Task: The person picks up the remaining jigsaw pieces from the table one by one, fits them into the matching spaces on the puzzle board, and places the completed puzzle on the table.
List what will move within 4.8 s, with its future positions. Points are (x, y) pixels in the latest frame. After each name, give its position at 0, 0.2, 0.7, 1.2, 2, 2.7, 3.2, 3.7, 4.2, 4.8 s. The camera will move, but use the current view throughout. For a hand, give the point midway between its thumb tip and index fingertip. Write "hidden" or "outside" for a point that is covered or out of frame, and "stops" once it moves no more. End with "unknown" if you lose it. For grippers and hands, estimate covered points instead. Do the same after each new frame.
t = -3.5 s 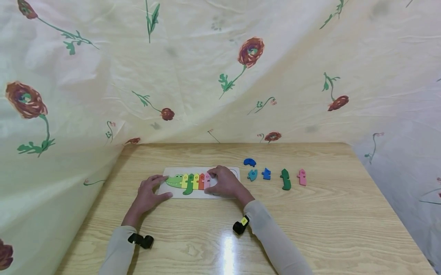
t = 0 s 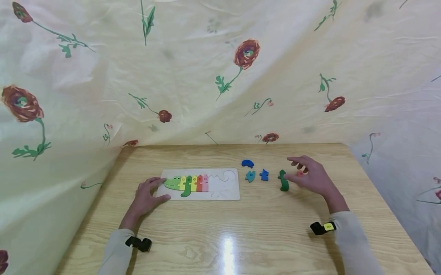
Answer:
bright pink puzzle piece: (300, 174) (300, 174) (300, 174) (300, 174) (300, 177) (300, 177) (300, 176) (291, 170) (275, 168) (255, 169)
right hand: (293, 167) (297, 167) (306, 172) (308, 174) (307, 176) (307, 178) (307, 175) (297, 169) (281, 168) (262, 168)

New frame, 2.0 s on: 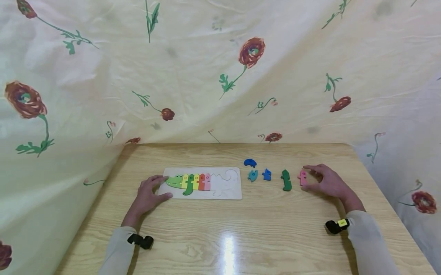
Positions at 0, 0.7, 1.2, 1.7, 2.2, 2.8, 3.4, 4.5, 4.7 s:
bright pink puzzle piece: (303, 178) (303, 178) (303, 177) (294, 170) (278, 168) (258, 168) (240, 171) (219, 175) (217, 177)
right hand: (310, 177) (310, 179) (310, 176) (300, 170) (284, 169) (264, 168) (246, 170) (223, 177) (222, 177)

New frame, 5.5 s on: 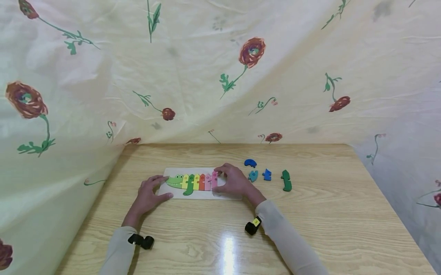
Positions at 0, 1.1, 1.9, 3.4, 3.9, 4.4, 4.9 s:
right hand: (220, 181) (219, 182) (220, 182) (233, 173) (256, 169) (278, 170) (293, 174)

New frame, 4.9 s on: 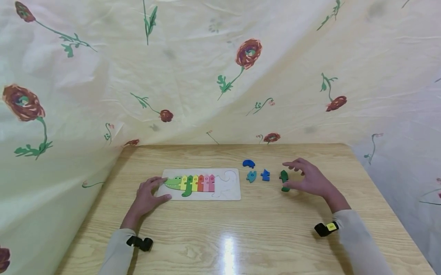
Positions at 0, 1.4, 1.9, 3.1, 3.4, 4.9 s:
dark green puzzle piece: (285, 180) (284, 181) (284, 180) (286, 177) (283, 175) (247, 170)
right hand: (291, 174) (291, 180) (291, 181) (293, 177) (289, 175) (254, 169)

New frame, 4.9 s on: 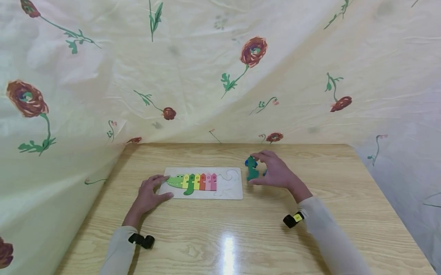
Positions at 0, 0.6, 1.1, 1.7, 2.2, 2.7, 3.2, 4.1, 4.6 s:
dark green puzzle piece: (252, 169) (236, 170) (228, 174) (221, 179) (220, 181) stops
right hand: (257, 169) (242, 172) (233, 175) (227, 180) (225, 182) stops

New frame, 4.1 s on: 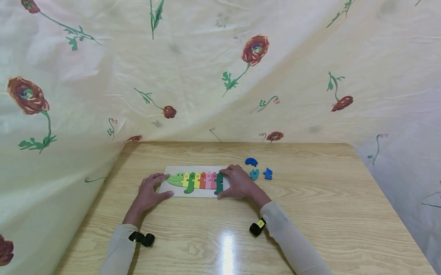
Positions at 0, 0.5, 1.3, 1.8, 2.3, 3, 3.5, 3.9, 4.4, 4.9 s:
right hand: (225, 184) (225, 184) (239, 174) (256, 167) (269, 168) (275, 173) stops

